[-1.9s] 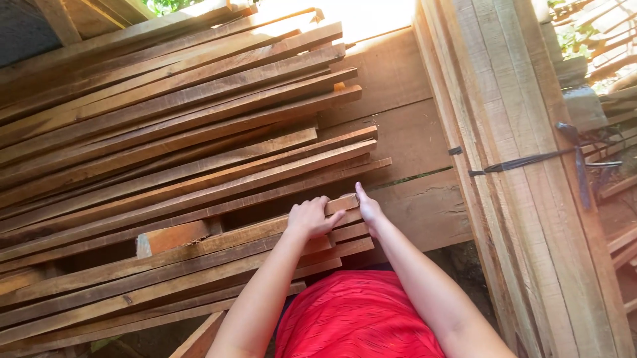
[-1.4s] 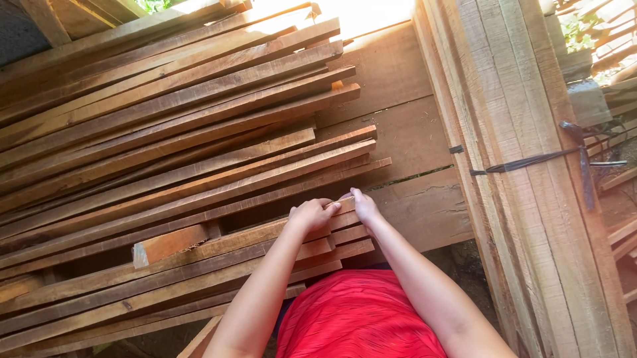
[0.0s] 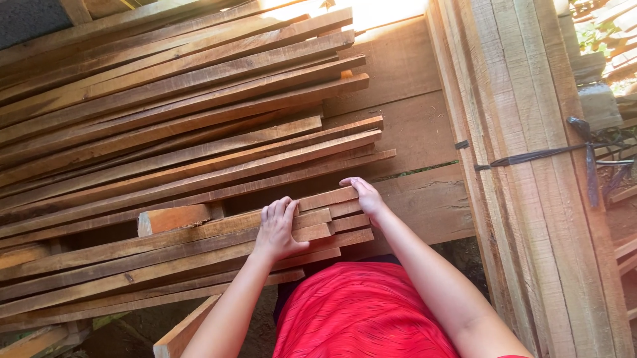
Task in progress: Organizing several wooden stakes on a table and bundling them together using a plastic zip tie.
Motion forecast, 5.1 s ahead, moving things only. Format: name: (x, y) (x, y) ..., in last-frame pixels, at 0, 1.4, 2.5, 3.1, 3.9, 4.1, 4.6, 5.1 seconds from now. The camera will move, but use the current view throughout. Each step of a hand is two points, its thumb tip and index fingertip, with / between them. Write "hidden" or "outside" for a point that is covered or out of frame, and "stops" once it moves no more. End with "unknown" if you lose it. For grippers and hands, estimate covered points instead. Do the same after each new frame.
bunch of long wooden stakes: (139, 267) (147, 259) (143, 267) (144, 260) stops
left hand: (308, 244)/(295, 199) (355, 189)/(343, 182) (353, 193)/(340, 195) (355, 188)/(342, 188) (351, 189)/(339, 194) (354, 190)/(341, 194) (360, 210)/(345, 186) (357, 210)/(343, 191)
right hand: (354, 180)/(341, 183) (358, 158)/(353, 167) (344, 170)/(340, 178) (383, 158)/(372, 172) (348, 176)/(335, 179) (350, 172)/(340, 174) (390, 172)/(375, 181) (361, 184)/(347, 184)

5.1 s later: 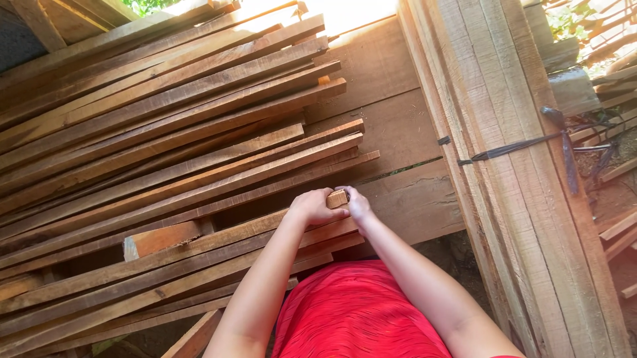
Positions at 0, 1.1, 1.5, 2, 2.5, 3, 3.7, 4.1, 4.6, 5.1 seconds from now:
bunch of long wooden stakes: (137, 280) (135, 297) (135, 297) (135, 297) (152, 288) (149, 287) (161, 287) (151, 288) (156, 284) (163, 287)
left hand: (347, 215)/(333, 196) (272, 229)/(267, 211) (184, 293)/(158, 261) (149, 315)/(115, 282) (132, 322)/(98, 284) (122, 316)/(91, 281) (134, 345)/(109, 309) (120, 325)/(82, 306) (105, 320)/(91, 294) (120, 347)/(98, 328)
right hand: (350, 189)/(337, 190) (300, 214)/(302, 204) (231, 283)/(234, 236) (222, 282)/(224, 238) (111, 327)/(119, 281) (125, 318)/(111, 279) (154, 340)/(124, 306) (131, 328)/(117, 295) (139, 312)/(114, 280) (152, 343)/(141, 321)

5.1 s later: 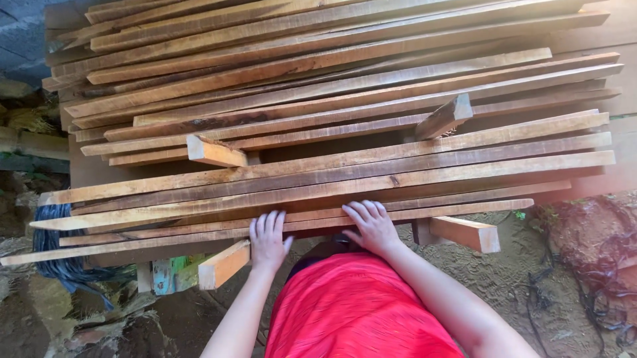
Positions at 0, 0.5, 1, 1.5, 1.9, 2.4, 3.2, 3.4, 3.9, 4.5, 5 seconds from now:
left hand: (292, 238)/(281, 212) (296, 236)/(293, 214) (315, 229)/(309, 206) (297, 231)/(297, 210) (295, 227)/(294, 208) (303, 224)/(306, 203) (309, 220)/(302, 182) (308, 220)/(304, 183) (311, 219)/(305, 182) (316, 217)/(311, 182) (329, 216)/(315, 172)
right hand: (345, 235)/(345, 207) (359, 228)/(358, 204) (346, 221)/(339, 199) (349, 221)/(342, 202) (351, 219)/(346, 202) (361, 213)/(356, 197) (351, 212)/(349, 195) (370, 211)/(367, 194) (369, 209)/(371, 188) (342, 216)/(340, 167) (350, 215)/(344, 162)

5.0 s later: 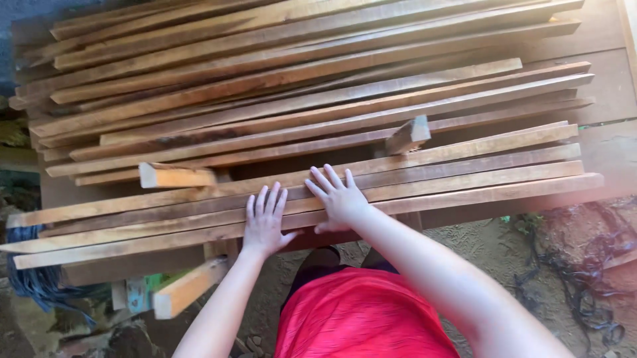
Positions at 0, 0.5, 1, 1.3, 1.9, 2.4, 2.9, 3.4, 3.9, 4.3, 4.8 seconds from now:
left hand: (299, 233)/(283, 190) (375, 221)/(363, 176) (371, 222)/(355, 179) (414, 207)/(385, 169) (483, 209)/(486, 161) (509, 208)/(505, 165) (506, 206)/(506, 188) (503, 205)/(505, 189) (502, 208)/(498, 162) (508, 210)/(489, 167) (347, 227)/(303, 188)
right hand: (317, 233)/(310, 180) (441, 218)/(448, 173) (434, 215)/(442, 168) (474, 194)/(476, 170) (568, 150)/(518, 158) (544, 147)/(500, 166) (524, 152)/(492, 169) (546, 150)/(510, 164) (528, 140)/(514, 140) (503, 178)/(507, 155) (412, 217)/(416, 167)

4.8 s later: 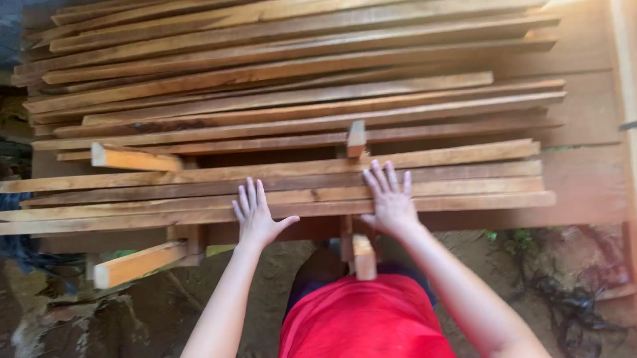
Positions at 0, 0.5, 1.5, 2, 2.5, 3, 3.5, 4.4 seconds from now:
bunch of long wooden stakes: (267, 195) (267, 195) (267, 195) (269, 216) (261, 208) (267, 218) (208, 204) (186, 200)
left hand: (295, 221)/(256, 178) (265, 228)/(252, 185) (233, 228)/(226, 213) (238, 222)/(254, 223) (234, 212)/(246, 215) (251, 225)/(265, 221) (216, 270)/(229, 267) (109, 226)/(141, 222)
right hand: (360, 219)/(369, 170) (341, 218)/(361, 171) (230, 221)/(234, 172) (230, 204)/(260, 184) (237, 196)/(271, 180) (259, 206)/(292, 191) (193, 216)/(187, 200) (102, 204)/(150, 189)

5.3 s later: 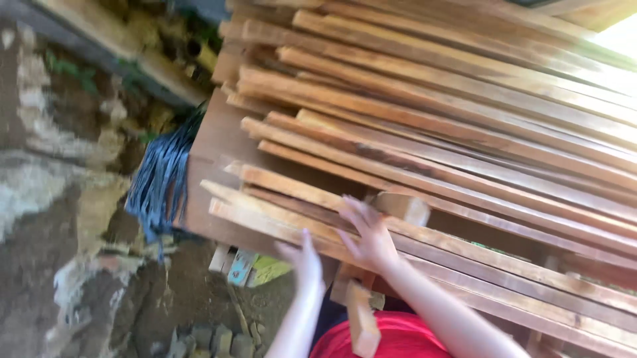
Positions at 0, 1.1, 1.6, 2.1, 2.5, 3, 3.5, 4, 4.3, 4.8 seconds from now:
bunch of long wooden stakes: (443, 266) (490, 285) (496, 291) (498, 282) (466, 282) (471, 278) (475, 278) (442, 270) (434, 272) (447, 278)
left hand: (302, 230)/(279, 236) (469, 309)/(498, 274) (469, 301)/(504, 280) (432, 284)/(429, 284) (426, 274)/(417, 270) (419, 274)/(411, 271) (328, 312)/(331, 305) (300, 241)/(301, 239) (298, 236)/(300, 238) (287, 238)/(261, 244)
right hand: (339, 231)/(342, 212) (542, 311)/(509, 297) (552, 319)/(514, 302) (498, 278)/(523, 260) (464, 260)/(468, 257) (455, 258)/(461, 254) (380, 272)/(380, 240) (302, 214)/(325, 193) (300, 219)/(319, 205) (349, 250)/(354, 234)

